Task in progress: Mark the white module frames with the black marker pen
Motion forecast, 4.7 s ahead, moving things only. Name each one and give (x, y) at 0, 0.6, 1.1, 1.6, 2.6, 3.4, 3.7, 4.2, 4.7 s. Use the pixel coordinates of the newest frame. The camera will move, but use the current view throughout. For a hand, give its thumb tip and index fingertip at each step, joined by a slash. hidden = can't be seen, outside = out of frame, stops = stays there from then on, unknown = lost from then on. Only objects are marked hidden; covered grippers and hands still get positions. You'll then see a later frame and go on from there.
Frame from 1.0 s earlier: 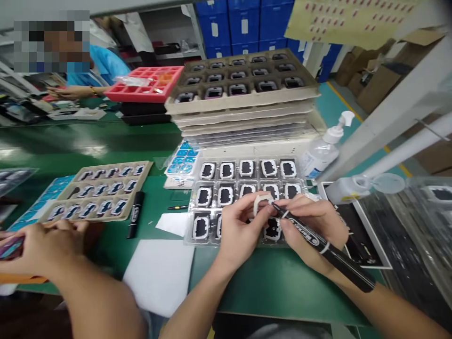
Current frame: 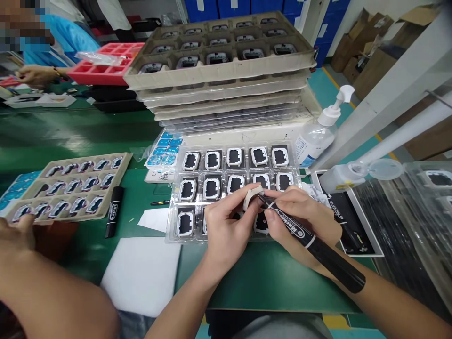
black marker pen: (312, 242) (310, 239) (309, 239) (308, 239) (314, 243) (321, 246) (322, 247) stops
left hand: (258, 198)/(261, 187) (258, 199)/(260, 186) (258, 199)/(261, 186) (257, 199)/(259, 185) (265, 200)/(260, 188) (264, 200)/(260, 189) (269, 201)/(260, 200) (265, 199)/(259, 202) (264, 199)/(259, 204)
right hand: (269, 211)/(273, 213) (267, 209)/(273, 213) (267, 208)/(271, 211) (267, 207)/(272, 212) (269, 211)/(276, 216) (269, 215)/(274, 221) (268, 217)/(271, 228) (273, 223)/(278, 224) (274, 226)/(282, 218)

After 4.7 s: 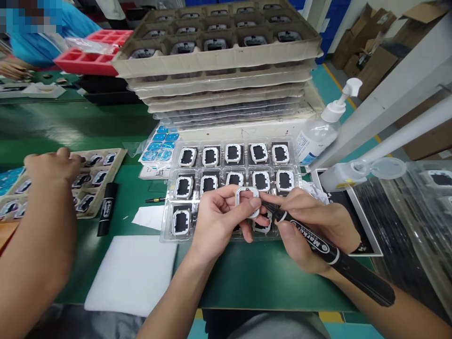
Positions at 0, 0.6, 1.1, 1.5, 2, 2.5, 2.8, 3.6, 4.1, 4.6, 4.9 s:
white module frame: (247, 202) (247, 204) (245, 204) (249, 200) (253, 199) (246, 197) (249, 199) (273, 255) (241, 259) (242, 253) (248, 255)
black marker pen: (328, 251) (332, 263) (329, 261) (327, 251) (325, 250) (389, 300) (406, 293) (296, 279) (253, 286) (253, 279) (259, 279)
black marker pen: (344, 223) (344, 223) (344, 223) (344, 223) (344, 223) (344, 223) (344, 223) (344, 223) (353, 219) (363, 215) (371, 212)
left hand: (265, 198)/(259, 203) (262, 202)/(256, 206) (260, 202)/(254, 206) (269, 201)/(260, 202) (262, 199)/(260, 197) (262, 197)/(253, 193) (265, 200)/(253, 196) (282, 256)/(273, 265) (254, 257)/(243, 261) (253, 253)/(243, 254) (258, 255)/(249, 255)
right hand: (274, 226)/(285, 219) (281, 236)/(296, 229) (277, 235)/(290, 227) (273, 222)/(278, 225) (270, 214)/(277, 214) (383, 277)/(376, 253) (384, 272)/(373, 253) (309, 303)/(316, 285) (310, 219)/(304, 221) (331, 214)/(328, 211) (370, 225)/(362, 213)

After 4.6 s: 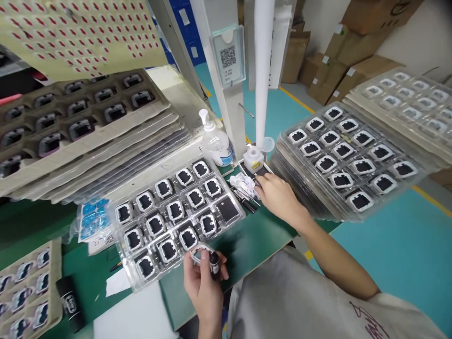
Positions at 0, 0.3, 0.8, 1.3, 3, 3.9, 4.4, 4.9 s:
white module frame: (200, 254) (206, 252) (199, 258) (208, 262) (192, 267) (167, 281) (182, 266) (193, 257)
black marker pen: (215, 265) (222, 260) (217, 263) (221, 266) (222, 255) (200, 261) (216, 249) (222, 252)
black marker pen: (266, 180) (267, 176) (268, 213) (248, 248) (219, 302) (208, 296) (220, 290) (223, 293)
left hand: (206, 249)/(204, 254) (209, 248)/(210, 251) (204, 254)/(206, 259) (212, 257)/(215, 257) (187, 265)/(199, 268) (161, 281)/(177, 276) (177, 267)/(186, 266) (189, 255)/(196, 260)
right hand: (258, 186)/(258, 184) (269, 185)/(265, 179) (261, 205)/(255, 205) (244, 222)/(236, 228) (209, 309)/(240, 300) (207, 262)/(214, 258) (208, 263)/(201, 258) (213, 268)/(216, 268)

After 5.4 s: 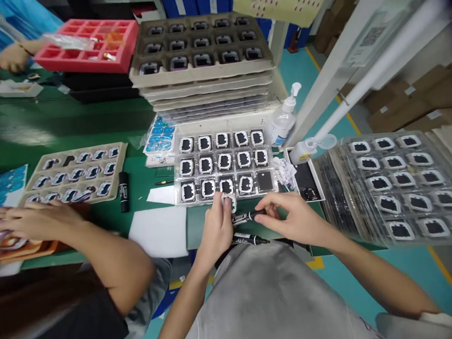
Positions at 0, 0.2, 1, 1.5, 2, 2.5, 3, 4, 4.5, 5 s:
white module frame: (228, 202) (232, 207) (216, 195) (217, 187) (231, 176) (236, 177) (238, 180) stops
black marker pen: (245, 218) (261, 218) (306, 183) stops
black marker pen: (249, 239) (252, 244) (237, 226) (242, 198) (256, 195) (272, 192) (273, 193) (276, 194) stops
left hand: (230, 198)/(231, 209) (231, 202)/(232, 214) (220, 189)/(222, 200) (217, 184)/(216, 175) (242, 173)/(234, 168) (242, 178)/(242, 169) (242, 182)/(243, 170) stops
right hand: (254, 215)/(258, 215) (280, 212)/(280, 211) (274, 215)/(263, 207) (244, 211)/(227, 209) unknown

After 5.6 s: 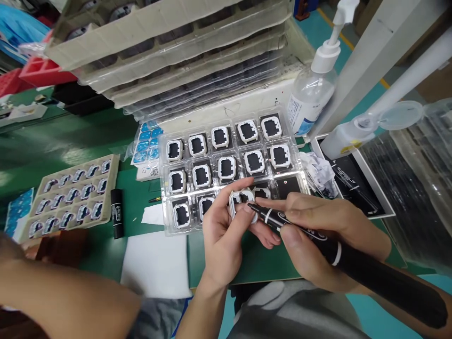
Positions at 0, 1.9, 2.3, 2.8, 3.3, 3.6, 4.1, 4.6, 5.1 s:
white module frame: (242, 204) (253, 203) (252, 202) (249, 206) (247, 210) (248, 208) (253, 206) (273, 197) (289, 193)
black marker pen: (340, 257) hidden (336, 254) (353, 266) (356, 271) (357, 272) (363, 296) outside outside
left hand: (252, 201)/(248, 180) (259, 209)/(257, 182) (260, 209)/(258, 184) (260, 204)/(258, 181) (257, 206)/(256, 176) (259, 206)/(255, 172) (261, 211)/(262, 190) (279, 198)/(280, 204) (304, 191)/(301, 199)

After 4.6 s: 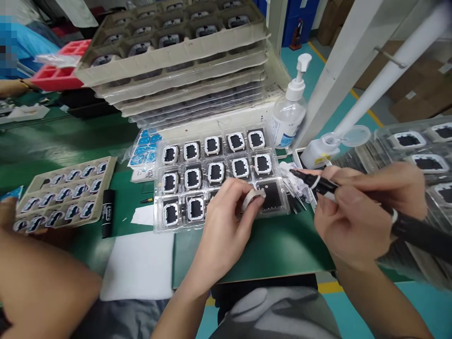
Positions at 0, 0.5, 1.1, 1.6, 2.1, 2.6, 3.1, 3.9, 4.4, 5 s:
white module frame: (254, 198) (269, 196) stops
white module frame: (244, 195) (244, 195) (246, 200) (243, 211) (240, 219) (237, 225) (242, 222) (253, 228) (252, 227) (245, 201)
black marker pen: (378, 214) (386, 193) (375, 196) (357, 199) (346, 194) (345, 195) (347, 197) (355, 200) stops
left hand: (257, 198)/(257, 203) (280, 194)/(277, 200) (247, 204)/(241, 198) (251, 211)/(235, 196) (251, 216)/(238, 205) (249, 220)/(240, 209) (251, 218)/(237, 208) (261, 232)/(249, 222) (260, 226)/(248, 215) (248, 205)/(242, 191)
right hand: (319, 184)/(340, 195) (338, 166)/(352, 171) (324, 167)/(334, 172) (316, 173)/(324, 178) (313, 176)/(325, 181) (312, 179)/(327, 180) (311, 176)/(320, 178) (313, 172)/(322, 179) (315, 173)/(323, 179) (313, 175)/(320, 182)

